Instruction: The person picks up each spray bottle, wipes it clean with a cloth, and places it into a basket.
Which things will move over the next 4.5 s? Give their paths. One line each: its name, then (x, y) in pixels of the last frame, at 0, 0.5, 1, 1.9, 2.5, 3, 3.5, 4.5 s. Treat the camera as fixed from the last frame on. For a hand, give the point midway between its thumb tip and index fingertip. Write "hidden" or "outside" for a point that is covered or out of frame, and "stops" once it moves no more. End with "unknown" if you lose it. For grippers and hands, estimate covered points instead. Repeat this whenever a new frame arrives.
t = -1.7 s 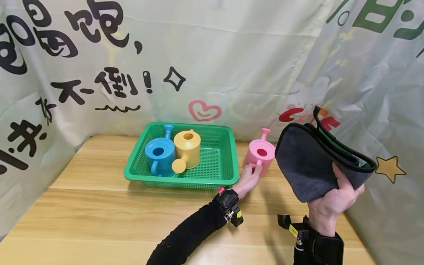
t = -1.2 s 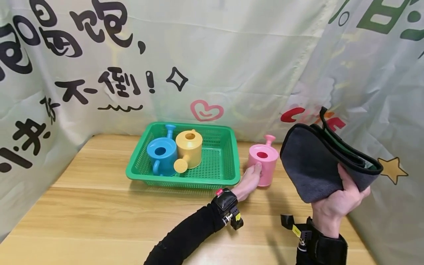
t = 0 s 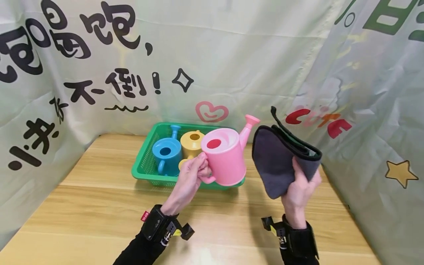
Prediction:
pink watering can: (224, 156) (222, 160) (220, 161) (209, 157) (217, 161) (204, 154) (215, 162) (204, 155)
dark gray and green cloth: (283, 158) (250, 155) (247, 156) (233, 159) (243, 159) (236, 165) (240, 161) (236, 165)
left hand: (207, 164) (205, 172) (206, 173) (204, 170) (208, 175) (202, 168) stops
right hand: (300, 152) (249, 156) (241, 159) (228, 167) (239, 163) (230, 179) (239, 168) (229, 178)

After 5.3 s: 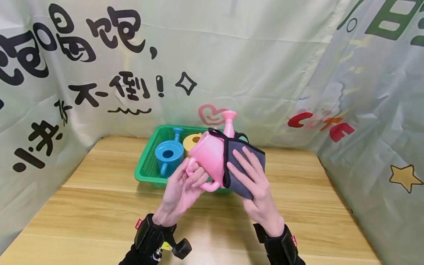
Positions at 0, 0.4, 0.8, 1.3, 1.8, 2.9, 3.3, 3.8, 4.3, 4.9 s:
pink watering can: (212, 158) (206, 156) (207, 156) (213, 157) (212, 161) (214, 160) (219, 165) (218, 163) (212, 159) (217, 163)
left hand: (191, 166) (191, 165) (190, 165) (192, 166) (199, 170) (210, 176) stops
right hand: (240, 174) (235, 179) (235, 177) (240, 171) (235, 173) (235, 175) (238, 171) (239, 169) (230, 175) (236, 171)

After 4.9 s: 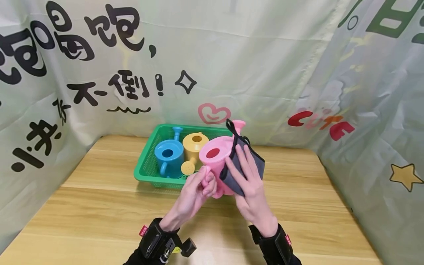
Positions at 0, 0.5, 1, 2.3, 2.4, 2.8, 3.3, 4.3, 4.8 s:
pink watering can: (217, 162) (221, 164) (215, 160) (212, 159) (210, 158) (214, 159) (221, 163) (227, 162) (228, 161)
dark gray and green cloth: (242, 166) (246, 164) (240, 166) (241, 167) (241, 169) (241, 167) (247, 164) (255, 171) (256, 171)
left hand: (210, 177) (211, 179) (210, 177) (199, 170) (200, 170) (208, 177) (209, 178) (217, 189) (220, 186)
right hand: (237, 170) (240, 166) (232, 172) (235, 178) (234, 180) (236, 176) (244, 169) (258, 160) (257, 160)

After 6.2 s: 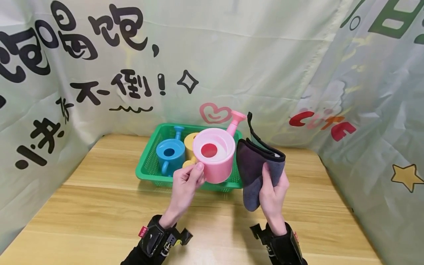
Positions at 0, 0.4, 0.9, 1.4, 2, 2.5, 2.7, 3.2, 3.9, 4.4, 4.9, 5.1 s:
pink watering can: (215, 155) (213, 153) (204, 168) (206, 174) (208, 182) (213, 188) (215, 189) (215, 189) (210, 190) stops
dark gray and green cloth: (258, 166) (261, 166) (257, 169) (266, 167) (278, 166) (309, 164) (289, 165) (228, 162) (213, 167) (215, 168) (227, 169) (220, 168)
left hand: (203, 176) (205, 180) (209, 194) (206, 199) (206, 204) (209, 209) (209, 211) (210, 210) (203, 205) (195, 198) (186, 189) (188, 190)
right hand: (269, 160) (274, 159) (271, 161) (282, 159) (300, 156) (332, 155) (311, 146) (236, 156) (213, 170) (222, 174) (241, 178) (226, 175)

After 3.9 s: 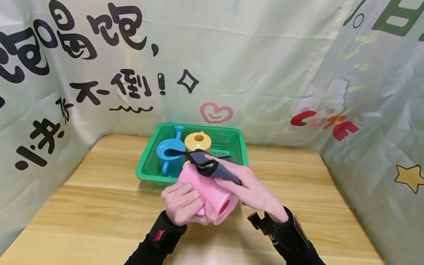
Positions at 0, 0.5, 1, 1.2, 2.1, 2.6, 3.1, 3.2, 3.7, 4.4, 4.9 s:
pink watering can: (210, 192) (212, 195) (210, 192) (211, 192) (206, 188) (206, 189) (208, 196) (207, 195) (206, 187) (202, 186) (200, 185)
dark gray and green cloth: (213, 168) (215, 169) (227, 170) (220, 169) (214, 163) (210, 165) (203, 169) (203, 169) (213, 163) (212, 164) (208, 160)
left hand: (203, 207) (195, 199) (186, 191) (188, 192) (191, 193) (189, 195) (188, 191) (188, 190) (191, 192) (184, 191) (186, 197)
right hand: (214, 171) (223, 176) (241, 180) (227, 176) (210, 170) (208, 169) (205, 175) (206, 174) (213, 169) (214, 171) (206, 167)

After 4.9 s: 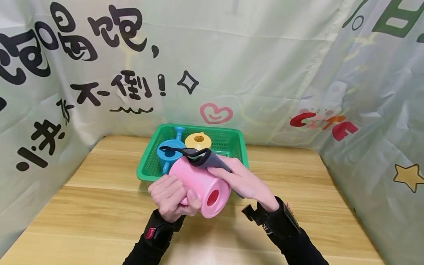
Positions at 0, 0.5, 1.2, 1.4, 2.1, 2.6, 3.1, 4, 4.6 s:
dark gray and green cloth: (208, 160) (205, 163) (200, 163) (199, 163) (200, 166) (208, 161) (200, 166) (202, 164) (203, 161)
left hand: (187, 197) (183, 193) (183, 191) stops

